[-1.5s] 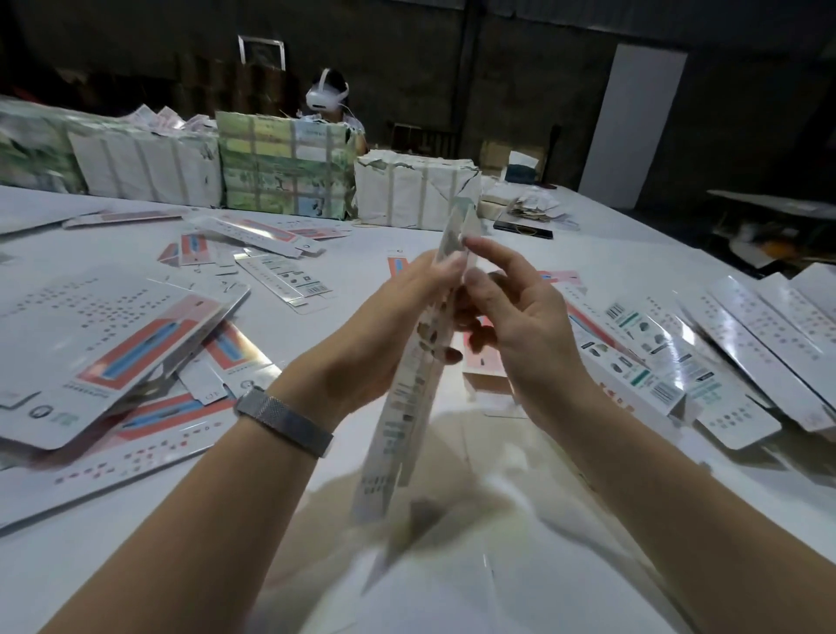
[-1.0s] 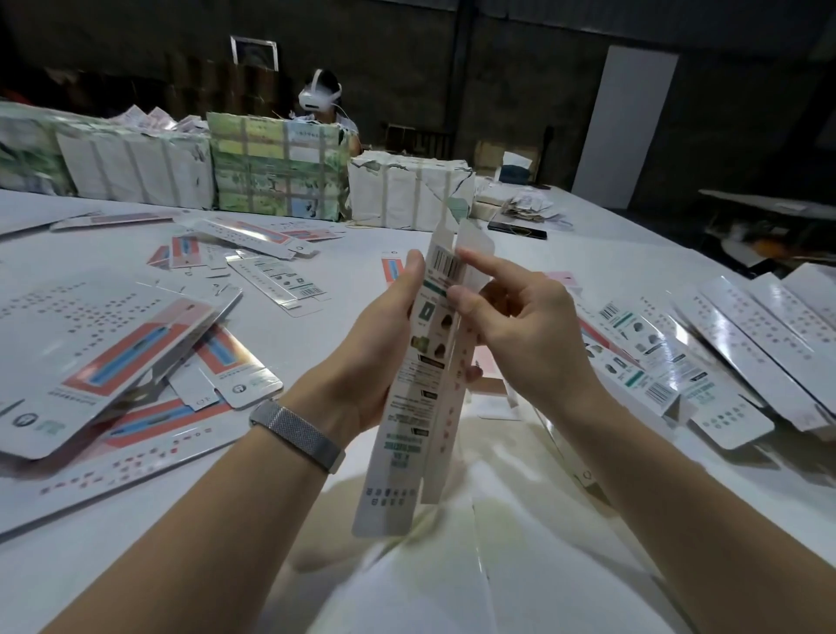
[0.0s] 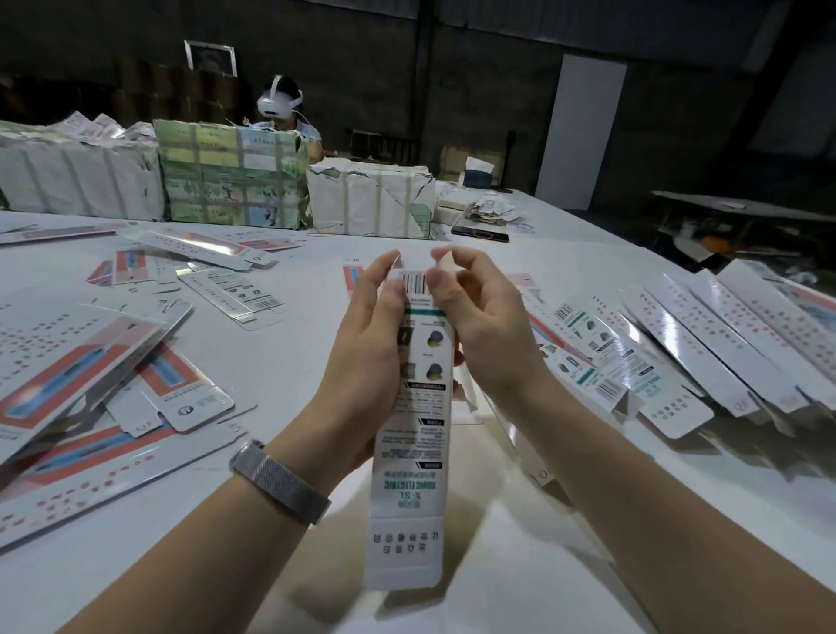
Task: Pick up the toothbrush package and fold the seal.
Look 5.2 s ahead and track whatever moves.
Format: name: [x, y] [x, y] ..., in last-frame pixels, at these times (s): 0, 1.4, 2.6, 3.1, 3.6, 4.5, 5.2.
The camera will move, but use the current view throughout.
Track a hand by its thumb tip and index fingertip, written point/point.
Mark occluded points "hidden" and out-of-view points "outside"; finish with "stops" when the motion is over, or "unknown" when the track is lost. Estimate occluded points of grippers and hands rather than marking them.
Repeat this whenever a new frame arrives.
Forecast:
white and red toothbrush package: [413, 418] [419, 441] [408, 433] [425, 368] [770, 341] hidden hidden
white and red toothbrush package: [52, 386] [52, 386] [52, 386] [52, 386] [52, 386] [52, 386] [24, 405]
left hand: [398, 277]/[410, 244] [434, 300]/[431, 264] [417, 293]/[426, 282] [408, 259]/[392, 220] [404, 283]/[393, 238] [379, 346]/[388, 330] [160, 361]/[177, 320]
right hand: [430, 267]/[431, 254] [434, 290]/[429, 293] [465, 257]/[417, 281] [404, 320]/[407, 253] [725, 281]/[720, 257] [440, 315]/[433, 319] [289, 337]/[276, 340]

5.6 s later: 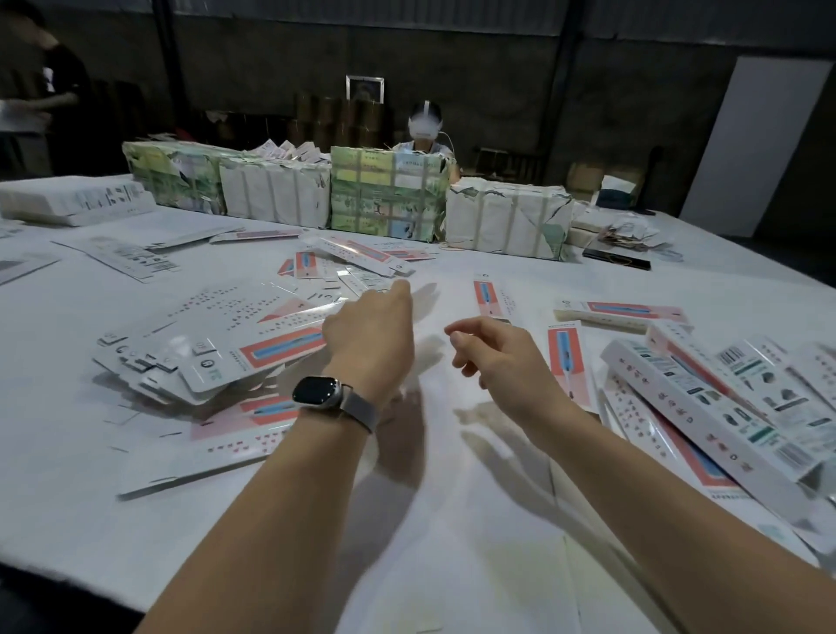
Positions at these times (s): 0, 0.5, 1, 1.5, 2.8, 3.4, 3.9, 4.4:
white and red toothbrush package: [359, 290] [514, 359] [598, 408] [572, 403] [601, 431] [630, 412] [610, 422] [619, 441]
left hand: [383, 316]/[397, 290] [489, 308]/[521, 265] [582, 312]/[595, 304] [552, 334]/[573, 311] [578, 314]/[621, 389] [576, 300]/[604, 337] [545, 313]/[551, 290] [553, 324]/[544, 283]
right hand: [455, 333]/[443, 332] [537, 292]/[544, 243] [595, 295]/[579, 263] [574, 330]/[567, 289] [599, 304]/[613, 333] [586, 318]/[580, 279] [567, 318]/[553, 288] [585, 341]/[603, 295]

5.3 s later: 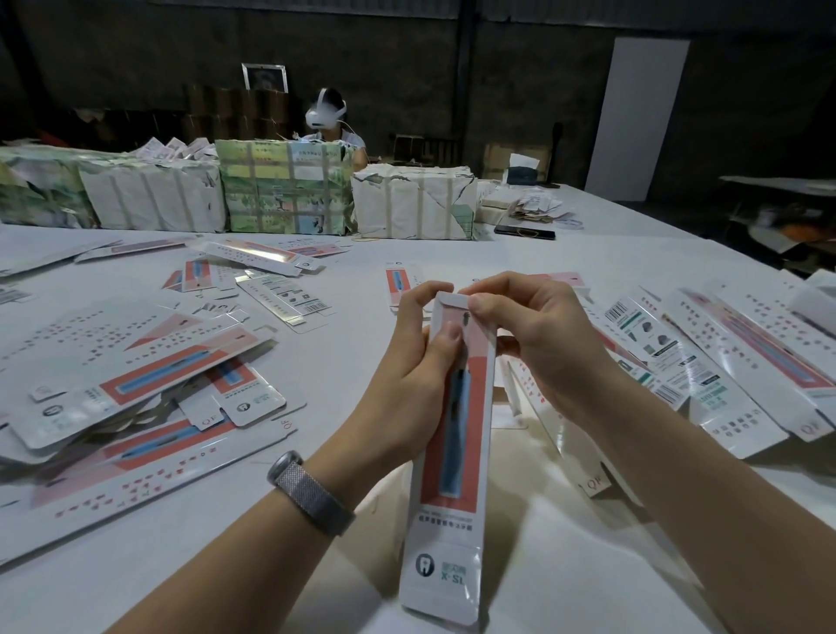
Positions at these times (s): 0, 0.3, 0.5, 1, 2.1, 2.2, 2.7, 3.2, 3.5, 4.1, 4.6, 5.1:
white and red toothbrush package: [455, 444] [457, 443] [459, 441] [451, 443] [484, 375] [535, 344] outside hidden hidden hidden hidden hidden
white and red toothbrush package: [137, 379] [137, 379] [137, 379] [137, 379] [137, 379] [137, 379] [137, 379] [137, 379] [137, 379] [140, 381] [304, 330] [361, 362]
left hand: [456, 315]/[460, 291] [462, 318]/[456, 264] [471, 324]/[459, 260] [464, 321]/[465, 275] [417, 280]/[427, 237] [418, 286]/[413, 233] [393, 297]/[425, 272] [414, 306]/[431, 299] [357, 335]/[364, 309] [264, 362]/[270, 332] [346, 269]/[352, 227] [434, 272]/[478, 291]
right hand: [471, 299]/[459, 305] [472, 286]/[467, 301] [484, 274]/[481, 299] [483, 278]/[472, 297] [432, 319]/[461, 239] [482, 276]/[507, 204] [830, 338]/outside [591, 297]/[592, 303] [362, 335]/[357, 338] [349, 338]/[344, 342] [408, 249]/[427, 205] [462, 262]/[485, 196]

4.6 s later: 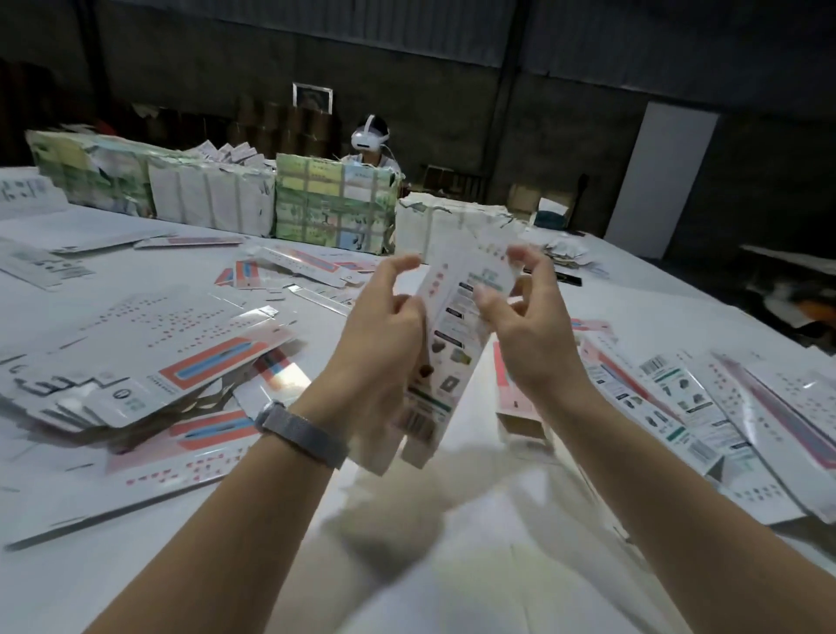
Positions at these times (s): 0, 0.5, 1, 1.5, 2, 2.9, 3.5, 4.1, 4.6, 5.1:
white and red toothbrush package: [441, 346] [476, 385] [504, 417] [520, 436] [518, 450] [496, 409] [488, 438] [499, 452] [504, 466] [501, 468]
left hand: [418, 292]/[429, 256] [507, 307]/[540, 329] [476, 305]/[552, 338] [503, 324]/[558, 377] [525, 332]/[559, 380] [471, 294]/[469, 272] [476, 324]/[493, 299] [487, 336]/[493, 291] [503, 347]/[513, 320] [502, 350]/[520, 304]
right hand: [478, 282]/[500, 245] [531, 300]/[556, 244] [497, 331]/[509, 290] [524, 302]/[526, 329] [538, 295]/[549, 334] [513, 320]/[514, 276] [510, 351]/[494, 319] [522, 350]/[521, 308] [525, 311]/[527, 338] [522, 330]/[516, 334]

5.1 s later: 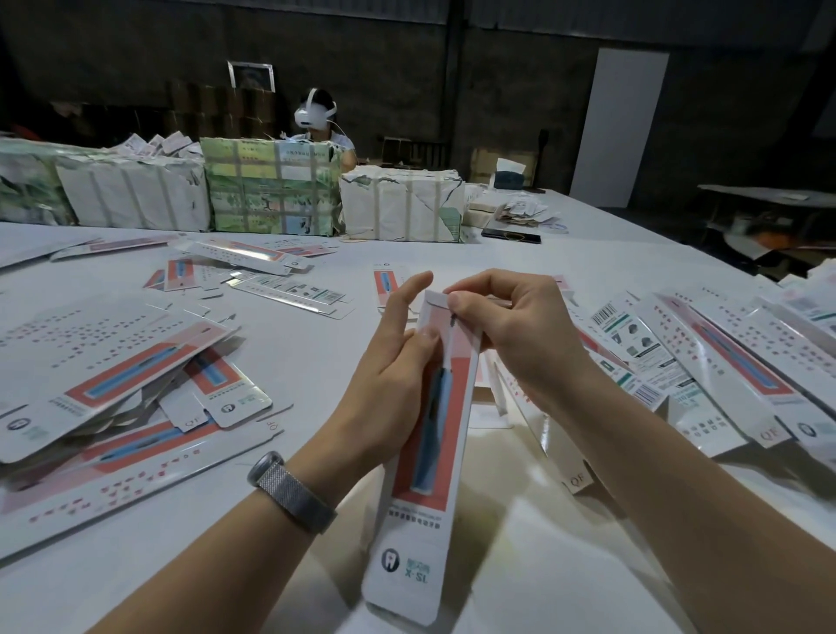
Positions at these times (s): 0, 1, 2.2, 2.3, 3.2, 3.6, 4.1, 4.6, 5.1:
white and red toothbrush package: [428, 444] [420, 447] [634, 320] [764, 339] hidden hidden hidden hidden hidden
white and red toothbrush package: [107, 379] [107, 379] [107, 379] [107, 379] [107, 379] [100, 384] [227, 305] [404, 381] [416, 406]
left hand: [430, 320]/[442, 269] [434, 326]/[457, 285] [410, 277]/[412, 238] [413, 284]/[427, 254] [332, 326]/[339, 301] [235, 360]/[230, 314] [254, 262]/[265, 226] [439, 292]/[456, 280] [417, 292]/[478, 318]
right hand: [451, 296]/[444, 301] [465, 286]/[457, 303] [574, 275]/[589, 210] [697, 276]/[708, 246] [386, 319]/[382, 282] [268, 321]/[265, 302] [350, 277]/[347, 260] [445, 272]/[482, 215] [437, 298]/[434, 277]

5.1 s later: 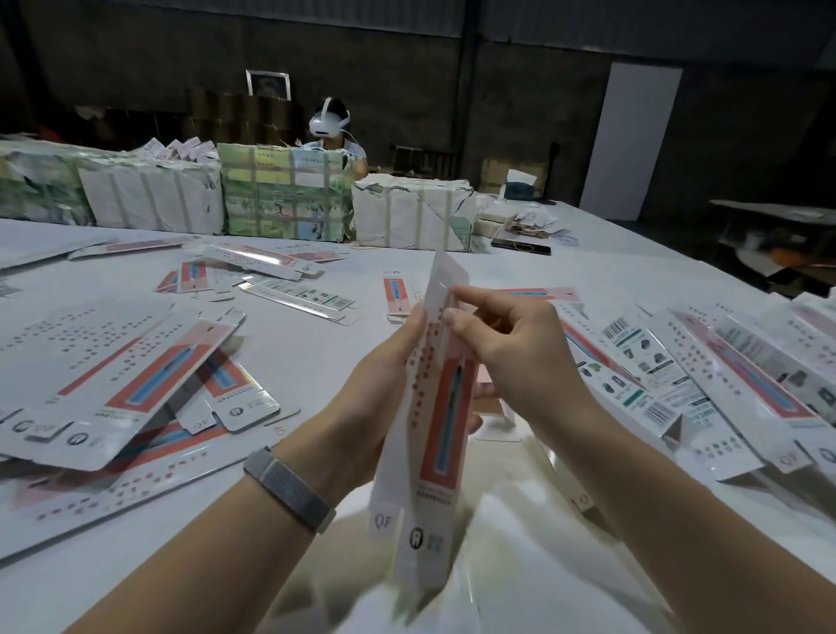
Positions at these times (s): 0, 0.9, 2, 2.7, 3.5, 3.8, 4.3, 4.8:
white and red toothbrush package: [431, 418] [496, 447] [431, 437] [423, 462] [453, 470] [446, 477] [435, 472] [429, 487]
left hand: [430, 302]/[490, 329] [473, 319]/[519, 383] [416, 299]/[425, 277] [431, 316]/[435, 286] [448, 326]/[463, 292] [461, 332]/[472, 277] [442, 320]/[458, 292] [454, 328]/[461, 305]
right hand: [448, 308]/[446, 287] [482, 276]/[488, 317] [440, 311]/[439, 278] [456, 321]/[460, 298] [467, 305]/[460, 309] [479, 299]/[475, 309] [470, 290]/[456, 310] [485, 302]/[469, 322]

